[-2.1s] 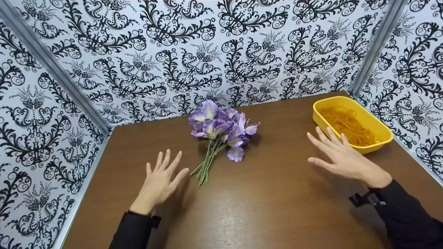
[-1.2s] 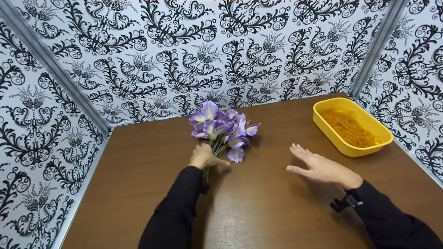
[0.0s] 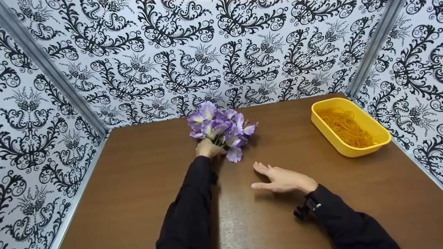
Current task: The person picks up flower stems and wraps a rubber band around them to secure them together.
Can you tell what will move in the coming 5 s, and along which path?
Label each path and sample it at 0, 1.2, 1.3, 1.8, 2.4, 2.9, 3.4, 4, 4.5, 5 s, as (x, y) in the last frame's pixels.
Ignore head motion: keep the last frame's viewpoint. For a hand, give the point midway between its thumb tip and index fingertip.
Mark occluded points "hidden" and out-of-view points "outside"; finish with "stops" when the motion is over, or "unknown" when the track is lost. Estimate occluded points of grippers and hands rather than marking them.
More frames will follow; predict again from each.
bunch of purple flowers: (219, 136) (201, 139) (199, 142) (205, 146) (201, 150) (202, 147) (203, 144) (190, 145) (185, 145) (184, 145)
left hand: (219, 150) (218, 145) (219, 146) (231, 155) (223, 158) (220, 154) (219, 153) (205, 149) (200, 148) (199, 148)
right hand: (255, 177) (243, 179) (245, 181) (253, 182) (250, 183) (250, 187) (249, 189) (262, 189) (301, 144) (342, 130)

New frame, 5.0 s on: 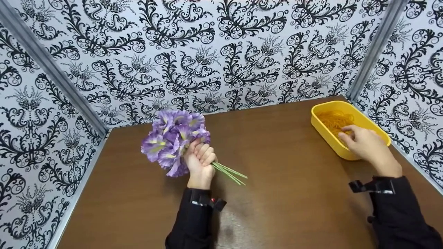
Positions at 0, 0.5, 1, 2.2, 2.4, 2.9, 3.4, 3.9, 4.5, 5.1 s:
bunch of purple flowers: (183, 146) (183, 146) (183, 146) (183, 146) (183, 146) (183, 146) (185, 146) (188, 146) (203, 146) (215, 148)
yellow rubber band: hidden hidden hidden hidden hidden (326, 126) (286, 159) (265, 181) (259, 183) (256, 184)
left hand: (198, 149) (198, 149) (198, 149) (199, 149) (199, 149) (198, 149) (200, 149) (204, 149) (218, 153) (231, 158)
right hand: (341, 133) (351, 139) (352, 143) (357, 133) (357, 128) (330, 130) (294, 156) (273, 181) (267, 184) (263, 182)

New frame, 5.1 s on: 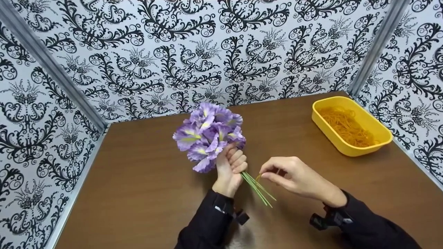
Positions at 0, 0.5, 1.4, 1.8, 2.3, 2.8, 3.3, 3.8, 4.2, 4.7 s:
bunch of purple flowers: (216, 143) (219, 142) (200, 145) (194, 145) (183, 148) (202, 143) (219, 143) (201, 147) (192, 147) (185, 147)
yellow rubber band: (258, 180) (261, 171) (244, 187) (242, 188) (241, 185) (260, 173) (265, 173) (248, 180) (244, 184) (244, 184)
left hand: (232, 154) (235, 155) (218, 151) (214, 151) (206, 151) (221, 153) (237, 157) (221, 155) (214, 154) (210, 153)
right hand: (264, 178) (267, 165) (243, 206) (245, 211) (251, 208) (271, 175) (271, 159) (248, 192) (245, 209) (249, 205)

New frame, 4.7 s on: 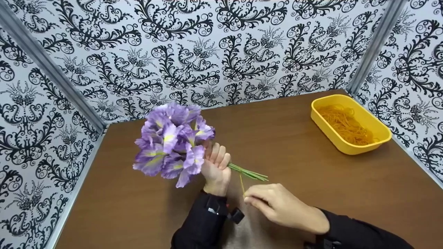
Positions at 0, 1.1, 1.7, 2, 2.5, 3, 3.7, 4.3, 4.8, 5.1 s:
bunch of purple flowers: (183, 147) (200, 145) (183, 146) (180, 146) (185, 144) (207, 143) (187, 144) (182, 144) stops
yellow rubber band: (242, 183) (254, 181) (240, 178) (241, 182) (250, 178) (259, 183) (244, 177) (243, 174) (242, 177) (243, 179)
left hand: (208, 152) (221, 158) (207, 153) (203, 152) (210, 152) (226, 157) (207, 152) stops
right hand: (247, 204) (254, 179) (243, 197) (243, 203) (262, 190) (263, 177) (246, 191) (254, 179) (242, 208) (245, 208)

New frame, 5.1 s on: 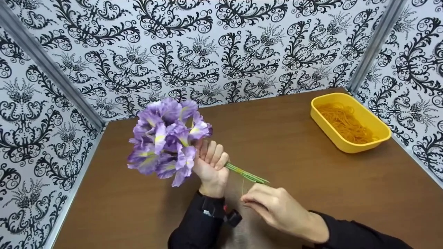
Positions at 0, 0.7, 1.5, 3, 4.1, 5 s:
yellow rubber band: (242, 177) (254, 176) (253, 175) (251, 181) (251, 176) (250, 176)
left hand: (203, 151) (212, 153) (207, 150) (211, 151) (205, 150) (212, 152)
right hand: (244, 206) (268, 181) (274, 183) (262, 208) (279, 186) (275, 188)

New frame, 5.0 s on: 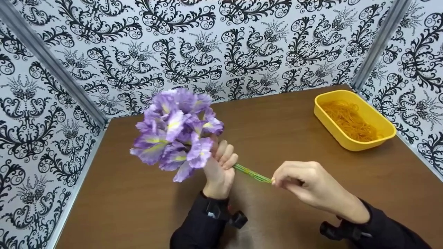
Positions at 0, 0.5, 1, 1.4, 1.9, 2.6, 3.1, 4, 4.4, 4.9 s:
bunch of purple flowers: (187, 138) (193, 138) (215, 141) (206, 142) (203, 142) (215, 142) (241, 130) (265, 135) (261, 138) (262, 137)
yellow rubber band: (253, 174) (256, 176) (260, 182) (255, 177) (256, 177) (255, 182) (262, 177) (272, 176) (270, 176) (268, 176)
left hand: (215, 149) (216, 149) (237, 155) (228, 150) (225, 149) (234, 153) (259, 149) (271, 166) (269, 168) (267, 167)
right hand: (278, 185) (279, 183) (268, 186) (261, 181) (257, 180) (256, 192) (264, 188) (273, 187) (271, 187) (269, 180)

